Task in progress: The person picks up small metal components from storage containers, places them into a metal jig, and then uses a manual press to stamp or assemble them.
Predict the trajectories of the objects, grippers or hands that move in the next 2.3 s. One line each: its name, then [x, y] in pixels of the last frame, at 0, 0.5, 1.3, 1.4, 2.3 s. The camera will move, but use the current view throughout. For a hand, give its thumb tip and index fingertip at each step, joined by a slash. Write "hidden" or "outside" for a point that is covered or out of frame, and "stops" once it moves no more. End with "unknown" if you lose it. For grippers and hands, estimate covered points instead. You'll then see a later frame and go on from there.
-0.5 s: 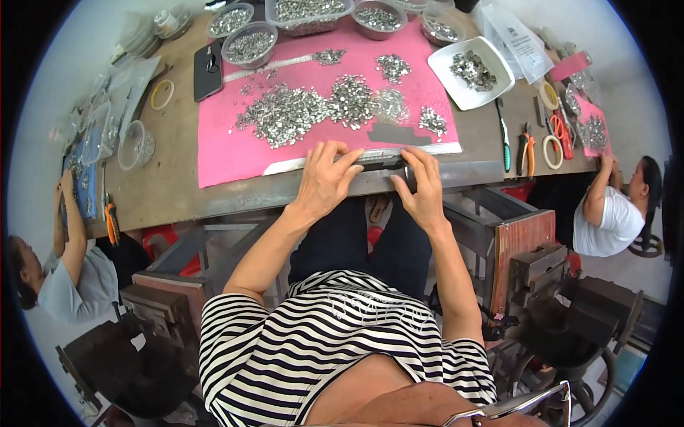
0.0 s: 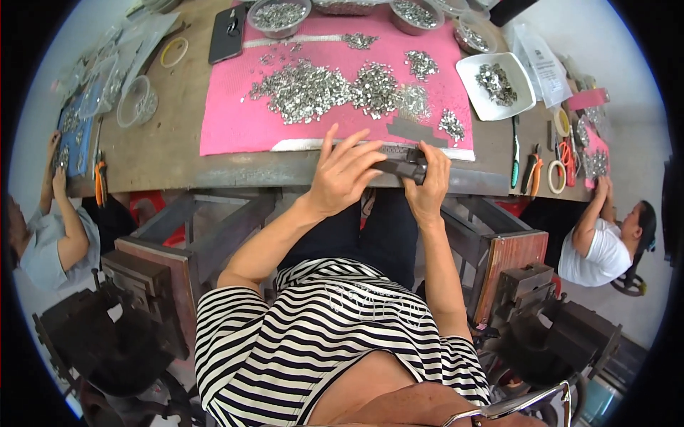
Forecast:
long dark metal jig: [395, 164] [336, 149] [347, 153] stops
left hand: [375, 171]/[380, 156] [327, 167]/[331, 160] [366, 164]/[361, 136] unknown
right hand: [398, 166]/[419, 144] [396, 162]/[416, 143] [499, 114]/[505, 108] [488, 131]/[493, 124] [408, 150]/[412, 147]

